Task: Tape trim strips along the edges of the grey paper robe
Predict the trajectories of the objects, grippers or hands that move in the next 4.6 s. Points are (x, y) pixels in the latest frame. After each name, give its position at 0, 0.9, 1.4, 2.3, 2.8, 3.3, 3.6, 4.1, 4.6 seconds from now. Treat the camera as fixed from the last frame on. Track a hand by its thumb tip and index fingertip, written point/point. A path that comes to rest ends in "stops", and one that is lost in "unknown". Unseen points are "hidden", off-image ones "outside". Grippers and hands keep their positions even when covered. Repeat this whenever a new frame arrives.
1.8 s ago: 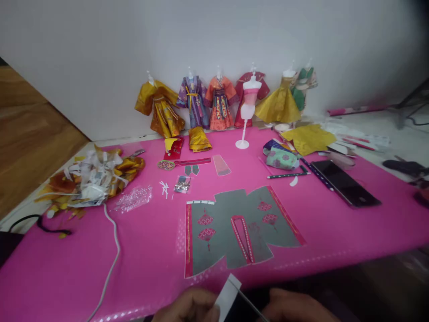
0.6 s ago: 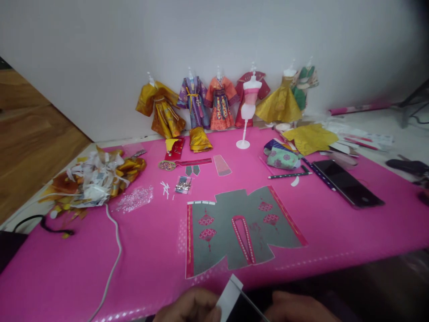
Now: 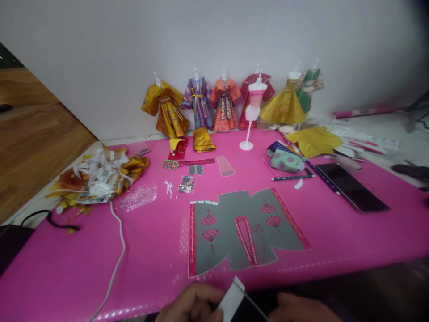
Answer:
red-handled scissors: hidden hidden (282, 304) (315, 220) (316, 205) stops
small white tape strip: hidden hidden (244, 286) (234, 226) (241, 229) (235, 221) (226, 197) (221, 200) (221, 200)

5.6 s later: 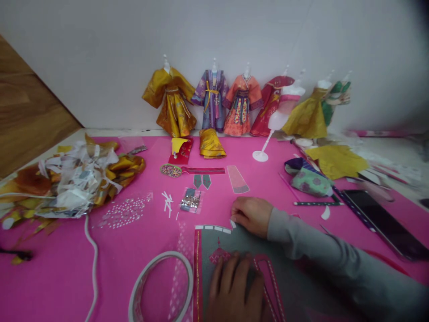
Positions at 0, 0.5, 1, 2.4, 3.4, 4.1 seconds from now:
left hand: (263, 288)/(260, 277) (266, 293)/(260, 278) (270, 297)/(260, 278) (270, 295)/(261, 278) (270, 295)/(261, 278) (263, 291)/(258, 269)

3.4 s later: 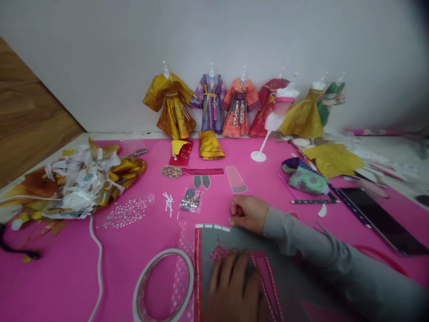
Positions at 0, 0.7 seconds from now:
left hand: (267, 288)/(258, 274) (261, 286)/(256, 265)

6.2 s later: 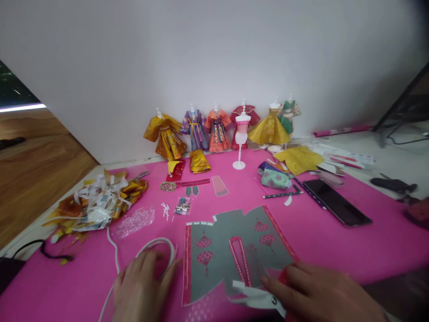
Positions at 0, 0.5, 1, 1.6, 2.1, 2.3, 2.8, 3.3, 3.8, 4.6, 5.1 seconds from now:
red-handled scissors: (275, 301) (271, 317) (296, 223) (300, 210) stops
small white tape strip: (238, 284) (238, 306) (247, 255) (255, 212) (248, 207) (244, 195) (242, 211) stops
left hand: (176, 261)/(165, 263) (226, 295)/(223, 311) unknown
right hand: (279, 305)/(263, 282) (273, 315)/(266, 300) (304, 229)/(293, 219) (276, 208)/(280, 216) (244, 199)/(252, 203) (241, 192)/(247, 196) (238, 205)/(242, 207) (241, 208)/(242, 210) stops

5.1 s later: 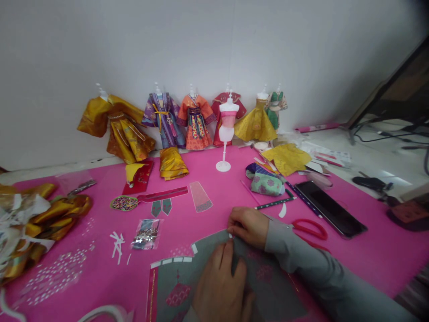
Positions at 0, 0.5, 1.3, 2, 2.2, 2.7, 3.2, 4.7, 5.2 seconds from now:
right hand: (228, 230)/(231, 231) (228, 230)/(231, 230) (226, 224)/(231, 224) (225, 222)/(229, 221) (224, 222)/(228, 220) (225, 219)/(227, 217) (227, 224)/(229, 223) (237, 232)/(234, 233) (236, 234)/(233, 235)

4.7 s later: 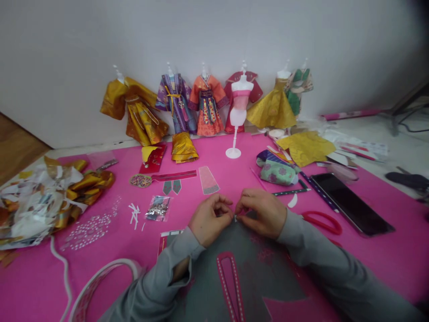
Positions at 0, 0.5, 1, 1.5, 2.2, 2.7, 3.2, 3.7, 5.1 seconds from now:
left hand: (233, 215)/(233, 206) (231, 216)/(233, 204) (230, 214)/(232, 203) (228, 209)/(230, 208) (243, 250)/(243, 233) (243, 253)/(243, 234) (243, 252)/(243, 233) (241, 252)/(242, 231) (244, 250)/(242, 233)
right hand: (240, 215)/(237, 215) (239, 216)/(237, 218) (241, 223)/(240, 227) (241, 211)/(242, 214) (237, 209)/(236, 212) (239, 210)/(236, 214) (237, 211)/(236, 214) (236, 211)/(235, 213) (232, 212)/(234, 208)

